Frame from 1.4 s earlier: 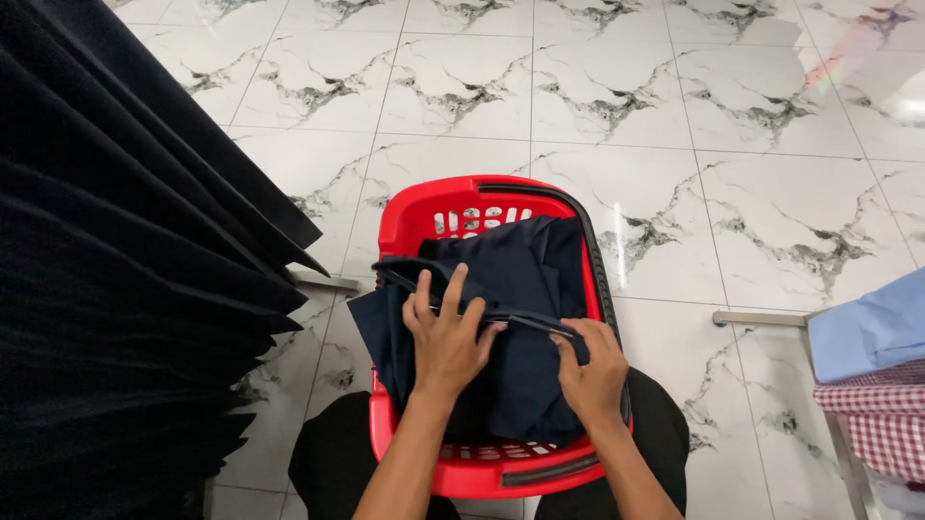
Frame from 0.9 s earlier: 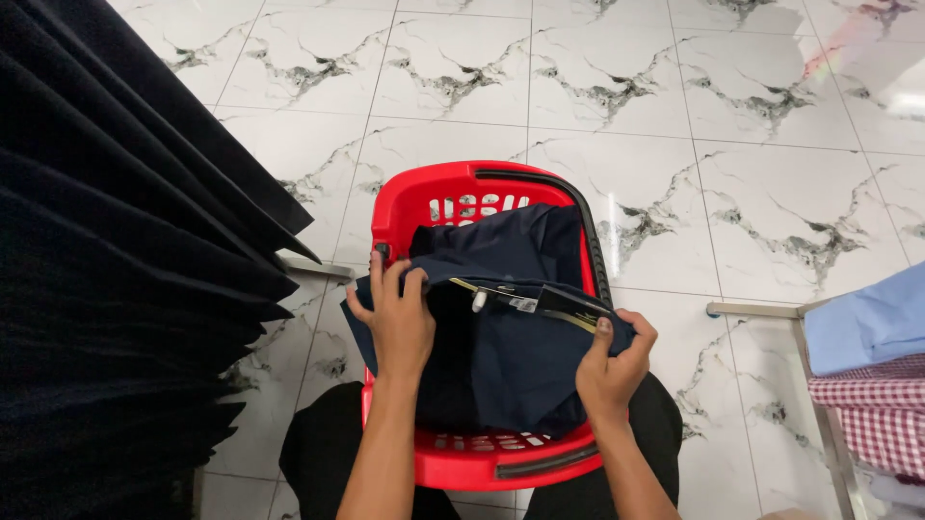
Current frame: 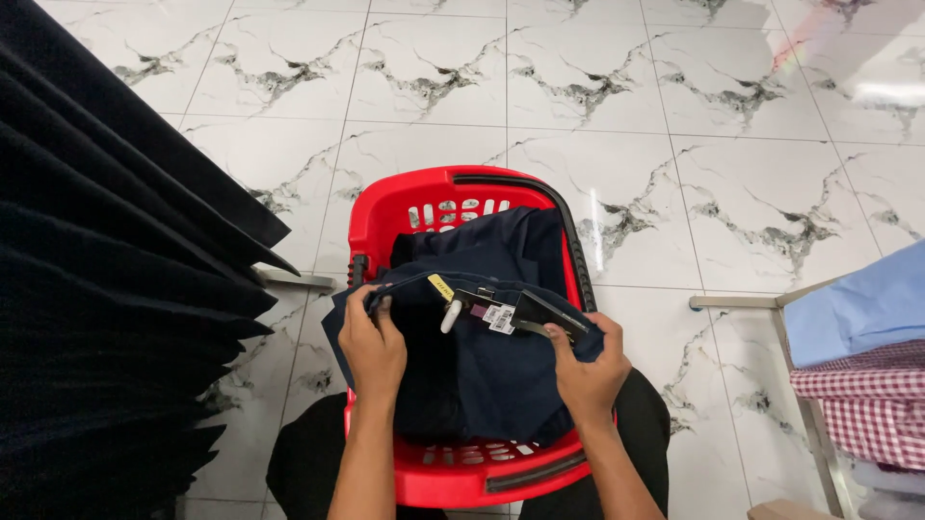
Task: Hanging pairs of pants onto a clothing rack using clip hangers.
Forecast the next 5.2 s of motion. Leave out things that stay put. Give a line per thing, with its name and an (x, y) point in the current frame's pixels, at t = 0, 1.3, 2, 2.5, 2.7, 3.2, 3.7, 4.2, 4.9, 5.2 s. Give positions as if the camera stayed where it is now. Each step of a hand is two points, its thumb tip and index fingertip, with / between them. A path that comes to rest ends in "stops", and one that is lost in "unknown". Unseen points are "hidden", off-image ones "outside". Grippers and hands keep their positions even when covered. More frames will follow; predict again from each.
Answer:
navy pants with tags: (474, 344) (462, 353) (460, 354) (467, 355) (464, 355) (469, 351) (449, 339) hidden hidden hidden
left hand: (379, 297)/(377, 289) (357, 298)/(363, 304) (417, 300)/(361, 301) (428, 296)/(360, 294) (422, 301)/(369, 293) (424, 291)/(376, 283) (359, 289)/(356, 279) unknown
right hand: (546, 326)/(587, 320) (514, 346)/(558, 363) (507, 352)/(554, 359) (510, 351)/(556, 363) (512, 348)/(558, 364) (518, 344)/(561, 357) (558, 341)/(590, 359) unknown

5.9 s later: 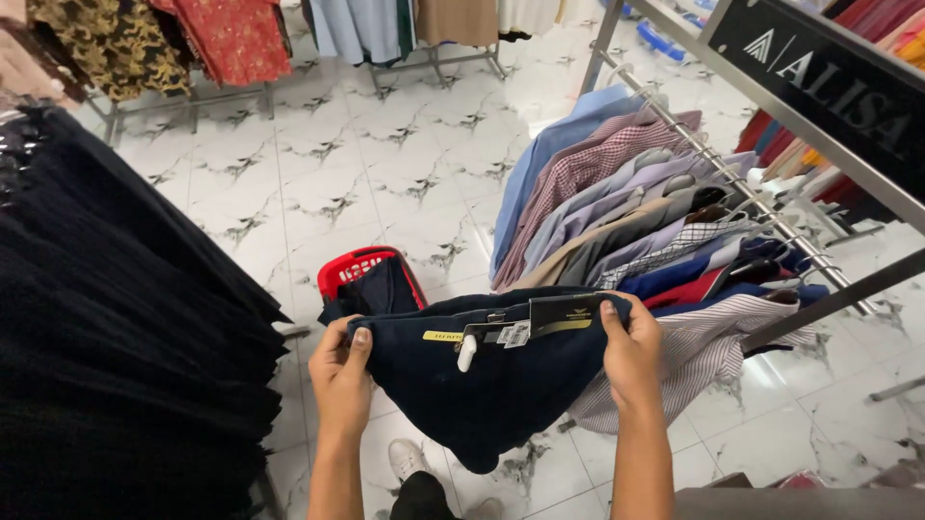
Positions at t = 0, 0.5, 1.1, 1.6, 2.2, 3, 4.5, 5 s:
navy pants with tags: (477, 378) (389, 402) (268, 352) (202, 352) (186, 362) (180, 450) outside outside
left hand: (362, 330)/(369, 327) (259, 370)/(274, 366) (122, 365)/(152, 366) (132, 411)/(108, 394) (117, 446)/(101, 453) outside outside outside
right hand: (607, 302)/(597, 296) (505, 317)/(493, 322) (366, 249)/(380, 277) (281, 225)/(296, 246) (195, 249)/(222, 257) (90, 351)/(147, 325) outside outside

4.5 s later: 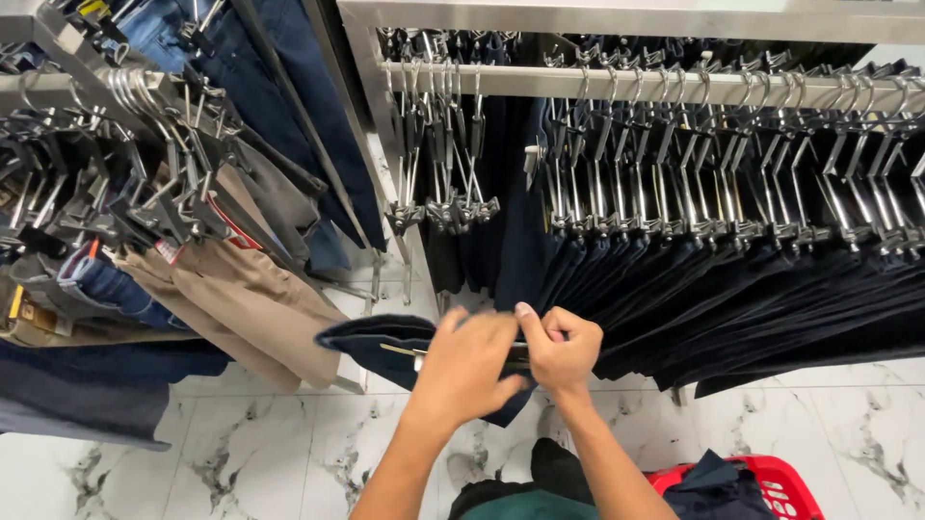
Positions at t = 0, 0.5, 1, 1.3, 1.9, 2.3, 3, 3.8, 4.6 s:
navy pants with tags: (405, 358) (511, 379) (541, 369) (543, 361) (548, 344) (547, 350) (550, 358) (546, 369) (551, 385)
metal clip hanger: (476, 156) (476, 156) (476, 156) (476, 156) (485, 159) (515, 144) (509, 250) (503, 313) (517, 314)
left hand: (524, 379)/(516, 325) (530, 340)/(530, 323) (557, 337)/(552, 318) (537, 273)/(484, 225) (511, 222)/(495, 197) (541, 229)/(524, 204) (544, 298)/(523, 267) (553, 329)/(544, 296) (564, 336)/(554, 292)
right hand: (525, 306)/(565, 349) (571, 323)/(565, 313) (571, 324)/(563, 306) (577, 320)/(573, 307) (581, 310)/(578, 297) (577, 309)/(573, 298) (577, 324)/(571, 312) (579, 333)/(573, 320) (584, 333)/(580, 320)

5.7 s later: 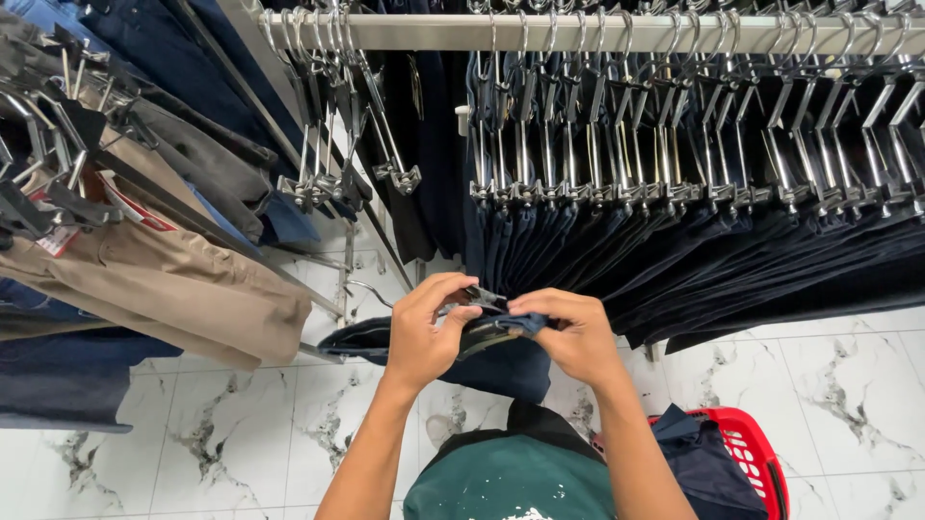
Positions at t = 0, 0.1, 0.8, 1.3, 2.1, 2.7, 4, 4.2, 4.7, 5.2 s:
navy pants with tags: (484, 367) (484, 362) (503, 362) (504, 352) (504, 322) (507, 321) (483, 305) (476, 325) (470, 351) (465, 333)
metal clip hanger: (419, 315) (417, 310) (414, 303) (417, 293) (500, 250) (523, 244) (533, 253) (542, 275) (557, 273) (565, 280)
left hand: (479, 300)/(474, 277) (478, 295)/(474, 277) (499, 295)/(497, 283) (498, 289)/(496, 264) (393, 285)/(391, 274) (413, 260)/(423, 243) (435, 267)/(448, 276) (467, 275)/(473, 286) (435, 279)/(449, 245) (440, 271)/(442, 266)
right hand: (513, 323)/(510, 308) (516, 323)/(514, 306) (508, 323)/(511, 277) (509, 307)/(510, 272) (610, 266)/(621, 247) (630, 264)/(634, 267) (534, 256)/(521, 238) (496, 300)/(494, 249) (477, 291)/(451, 258) (478, 280)/(452, 248)

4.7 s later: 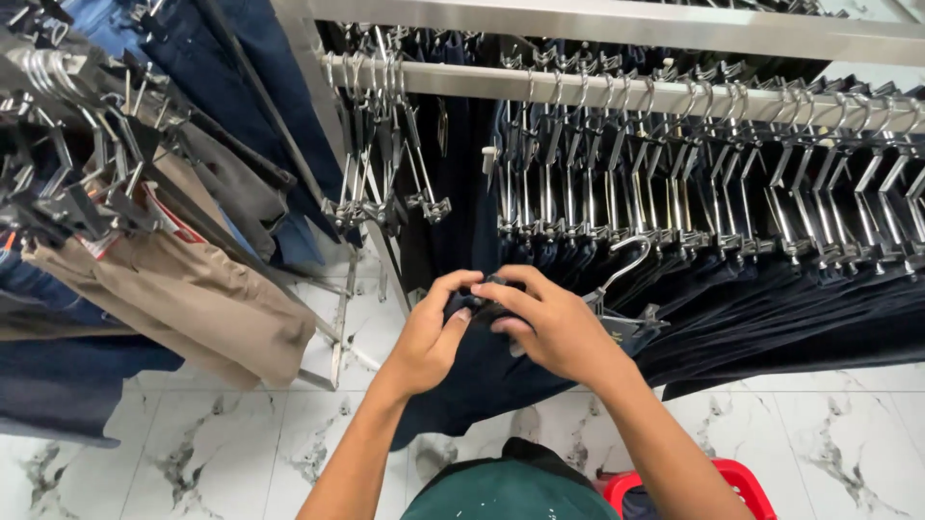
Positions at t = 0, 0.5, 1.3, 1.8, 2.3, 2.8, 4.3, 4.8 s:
navy pants with tags: (491, 378) (489, 360) (501, 348) (492, 355) (497, 360) (507, 361) (483, 396) (502, 435)
metal clip hanger: (578, 308) (588, 314) (593, 298) (587, 294) (591, 306) (557, 317) (481, 336) (476, 367)
left hand: (461, 306)/(477, 275) (466, 299)/(469, 295) (476, 301)/(481, 301) (478, 300)/(484, 299) (486, 313)/(490, 294) (474, 315)/(465, 297) (492, 345)/(479, 323) (497, 381)/(476, 362)
right hand: (499, 320)/(478, 287) (507, 309)/(481, 277) (523, 300)/(518, 265) (511, 301)/(507, 282) (508, 317)/(504, 283) (562, 334)/(570, 280) (560, 398)/(562, 338) (590, 413)/(623, 404)

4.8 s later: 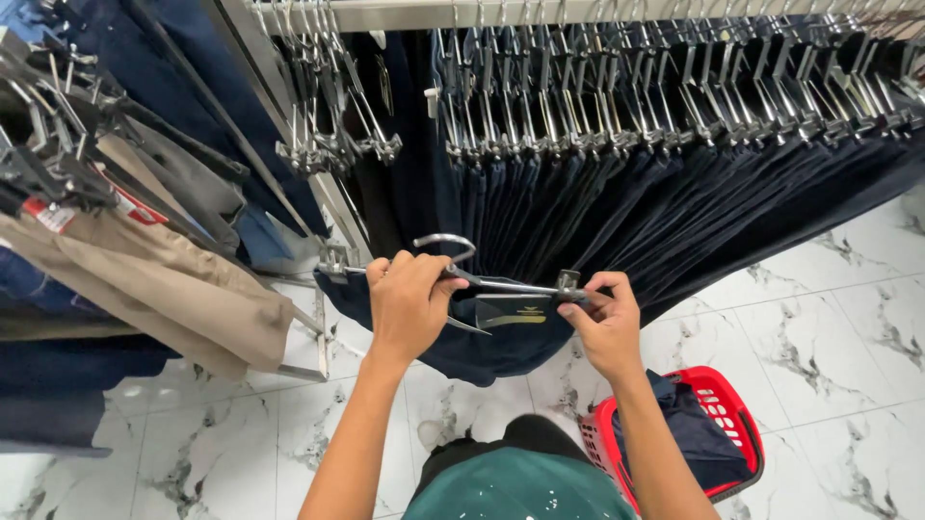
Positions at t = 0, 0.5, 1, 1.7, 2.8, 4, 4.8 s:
navy pants with tags: (484, 332) (551, 398) (545, 416) (465, 388) (433, 327) (571, 336) (565, 333)
metal clip hanger: (451, 277) (510, 327) (513, 357) (409, 320) (401, 252) (574, 290) (666, 290)
left hand: (470, 278)/(450, 267) (531, 327)/(497, 326) (542, 356)/(503, 347) (427, 318)/(405, 312) (418, 252)/(401, 246) (566, 299)/(581, 292) (522, 358)/(513, 347)
right hand: (560, 303)/(588, 290) (607, 425)/(591, 396) (596, 448)/(581, 408) (530, 404)/(535, 398) (484, 363)/(491, 331) (578, 275)/(570, 288) (702, 266)/(674, 289)

